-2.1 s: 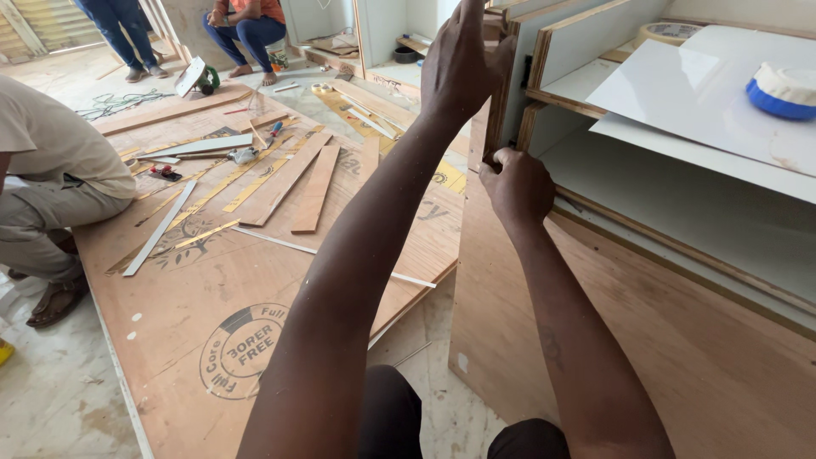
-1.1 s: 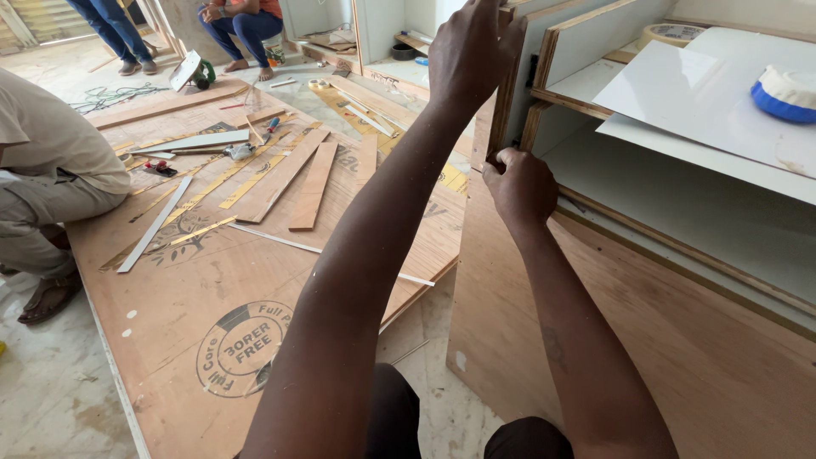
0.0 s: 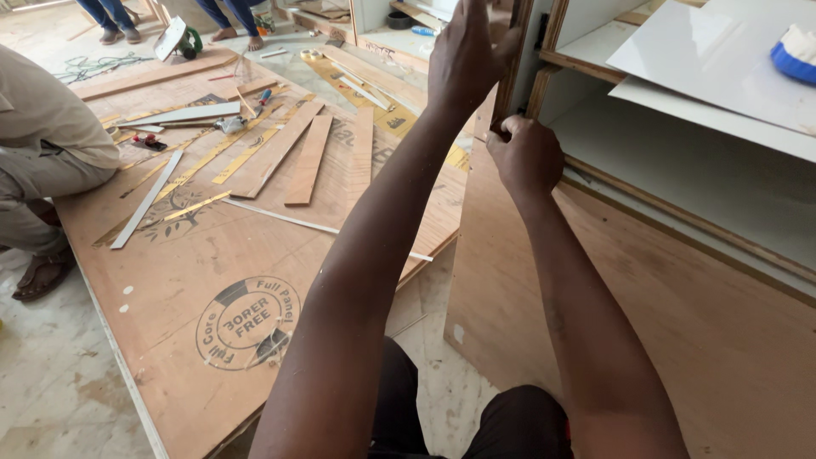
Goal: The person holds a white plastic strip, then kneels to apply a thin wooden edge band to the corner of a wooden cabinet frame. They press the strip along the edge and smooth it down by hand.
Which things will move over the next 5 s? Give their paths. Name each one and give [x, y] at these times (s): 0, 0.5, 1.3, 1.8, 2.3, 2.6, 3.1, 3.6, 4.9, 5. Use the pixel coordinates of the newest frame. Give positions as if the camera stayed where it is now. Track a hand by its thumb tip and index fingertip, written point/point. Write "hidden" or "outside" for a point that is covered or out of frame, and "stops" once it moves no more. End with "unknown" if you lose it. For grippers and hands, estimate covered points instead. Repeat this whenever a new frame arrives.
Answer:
thin wooden edge strip: [506, 77] [505, 82] [502, 93] [495, 102] [495, 101] [497, 100] [496, 96] [498, 96] [508, 67] [508, 67]
left hand: [514, 29]/outside [495, 102]/[469, 51] [495, 120]/[474, 81] [494, 129]/[468, 108] [476, 143]/[472, 120] [480, 136]/[471, 124] [480, 136]/[467, 124] [474, 135]/[471, 128] [515, 133]/[462, 53] [512, 133]/[458, 60]
right hand: [487, 134]/[501, 130] [490, 136]/[498, 138] [491, 138]/[500, 139] [510, 135]/[507, 120] [507, 136]/[506, 117] [506, 136]/[505, 120] [506, 136]/[505, 121] [507, 137]/[506, 122] [516, 134]/[521, 115] [517, 134]/[523, 115]

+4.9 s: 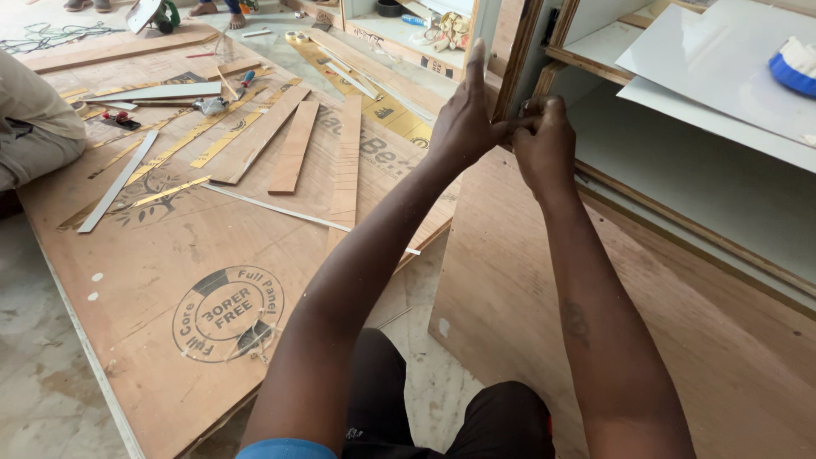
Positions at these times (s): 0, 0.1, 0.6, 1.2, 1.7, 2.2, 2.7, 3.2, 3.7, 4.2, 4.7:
thin wooden edge strip: [518, 57] [517, 57] [515, 65] [517, 67] [502, 88] [511, 84] [513, 73] [520, 67] [523, 62] [527, 61] [526, 79]
left hand: [519, 126]/[473, 40] [516, 126]/[468, 48] [493, 126]/[465, 69] [481, 117]/[479, 112] [485, 118]/[480, 119] [504, 137]/[475, 121] [502, 124]/[474, 123] [503, 125]/[476, 124] stops
right hand: [520, 127]/[527, 108] [522, 127]/[529, 108] [520, 125]/[532, 106] [517, 123]/[530, 105] [532, 81]/[525, 29] [527, 87]/[528, 59] [516, 131]/[538, 84] [530, 114]/[549, 59] [549, 69]/[569, 11] [568, 36]/outside [561, 53]/outside

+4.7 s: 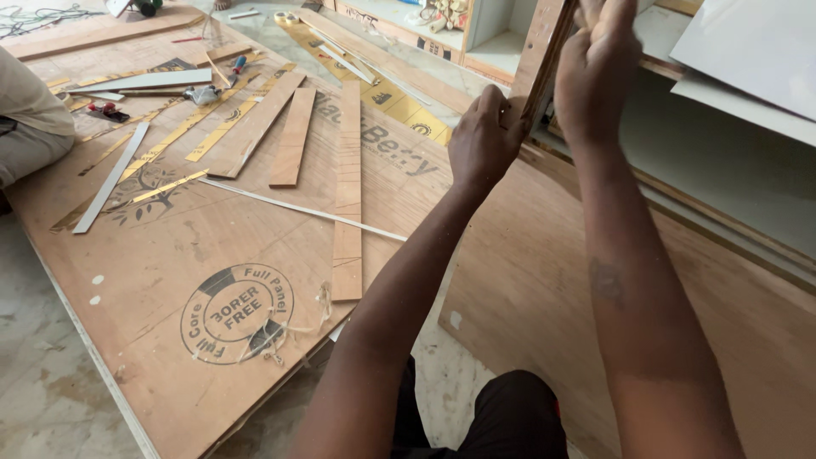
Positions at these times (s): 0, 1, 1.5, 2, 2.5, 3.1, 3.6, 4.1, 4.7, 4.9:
thin wooden edge strip: [547, 61] [534, 61] [533, 76] [532, 84] [556, 74] stops
left hand: [524, 116]/[499, 112] [512, 108]/[492, 110] [503, 96]/[490, 111] [518, 81]/[496, 96] [481, 137]/[476, 137] [519, 124]/[533, 113] [517, 134]/[518, 124] [545, 105]/[537, 100] stops
right hand: [589, 31]/outside [555, 116]/[555, 58] [551, 124]/[569, 69] [534, 155]/[540, 105] [570, 118]/[558, 93] [595, 113]/[589, 93] [595, 111]/[593, 90] [587, 106]/[599, 85] [594, 107]/[601, 86] [596, 108]/[601, 85]

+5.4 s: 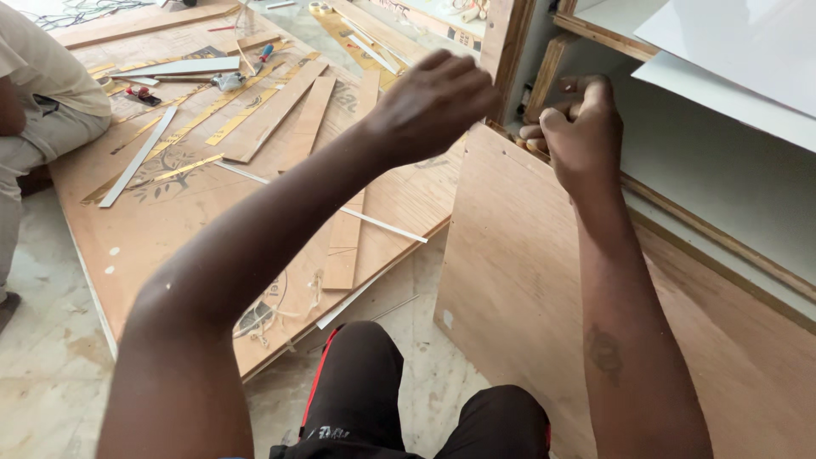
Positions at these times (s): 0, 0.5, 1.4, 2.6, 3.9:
left hand: [487, 108]/[484, 101] outside/[474, 17] [499, 40]/[493, 47] [489, 126]/[481, 120] [462, 101]/[458, 104]
right hand: [549, 108]/[564, 84] [553, 114]/[565, 89] [548, 114]/[563, 89] [550, 113]/[563, 89] [558, 117]/[540, 102]

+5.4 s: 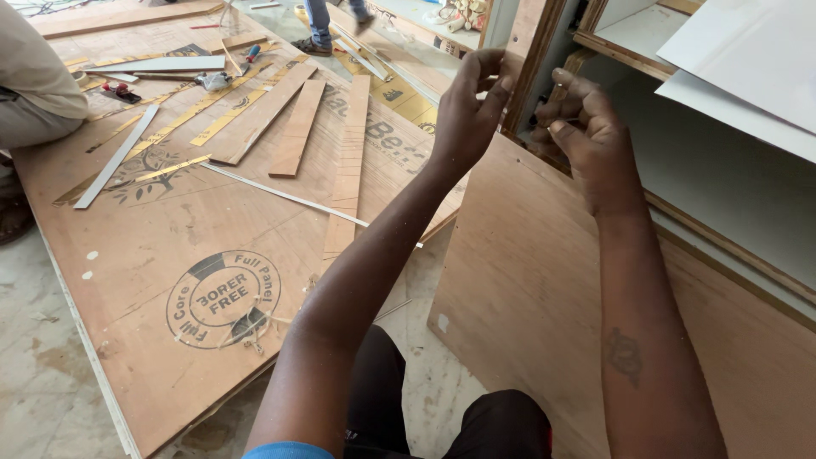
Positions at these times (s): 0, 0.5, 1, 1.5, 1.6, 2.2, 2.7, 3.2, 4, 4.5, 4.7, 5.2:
thin wooden edge strip: [533, 64] [533, 64] [533, 64] [533, 64] [533, 64] [527, 63] [515, 65] [513, 74] [509, 74] stops
left hand: [509, 75]/[499, 55] [492, 87]/[483, 70] [498, 95]/[491, 80] [504, 101]/[497, 85] [502, 98]/[494, 80] [496, 116]/[493, 94] [480, 136]/[487, 102] stops
right hand: [553, 123]/[555, 77] [567, 112]/[563, 105] [582, 98]/[566, 119] [579, 103]/[566, 111] [578, 105]/[565, 110] [552, 116]/[553, 78] [544, 116]/[537, 84] [547, 134]/[533, 91] [546, 125]/[535, 87] [544, 129]/[525, 103] [546, 123]/[530, 92] [530, 119]/[527, 106]

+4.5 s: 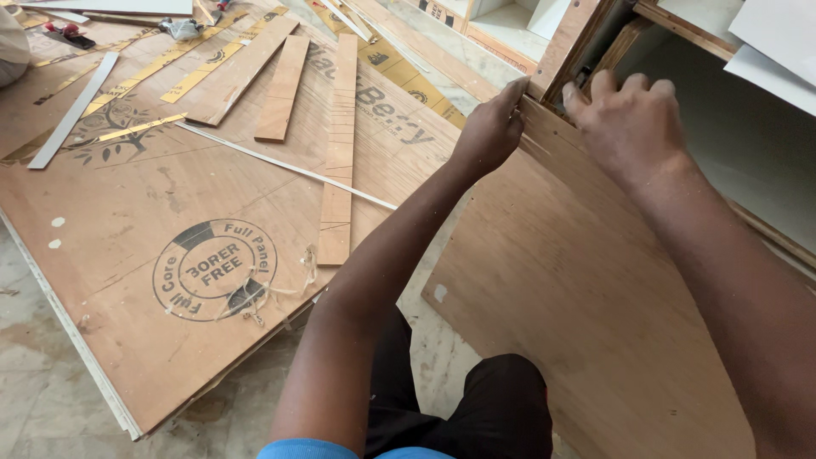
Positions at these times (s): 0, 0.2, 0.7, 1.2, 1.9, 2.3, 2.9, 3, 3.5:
thin wooden edge strip: [570, 48] [570, 46] [571, 48] [576, 52] [566, 71] [592, 45] [593, 46] [590, 50] [593, 36]
left hand: [518, 113]/[526, 76] [517, 112]/[525, 74] [519, 111]/[525, 79] [521, 88]/[528, 70] outside [623, 2]/outside [610, 10]/outside [611, 11]/[588, 4] [608, 14]/outside
right hand: [596, 108]/[576, 79] [600, 102]/[584, 67] [588, 97]/[585, 82] [593, 97]/[605, 66] [590, 97]/[606, 61] [590, 92]/[609, 59] [585, 88]/[610, 60] stops

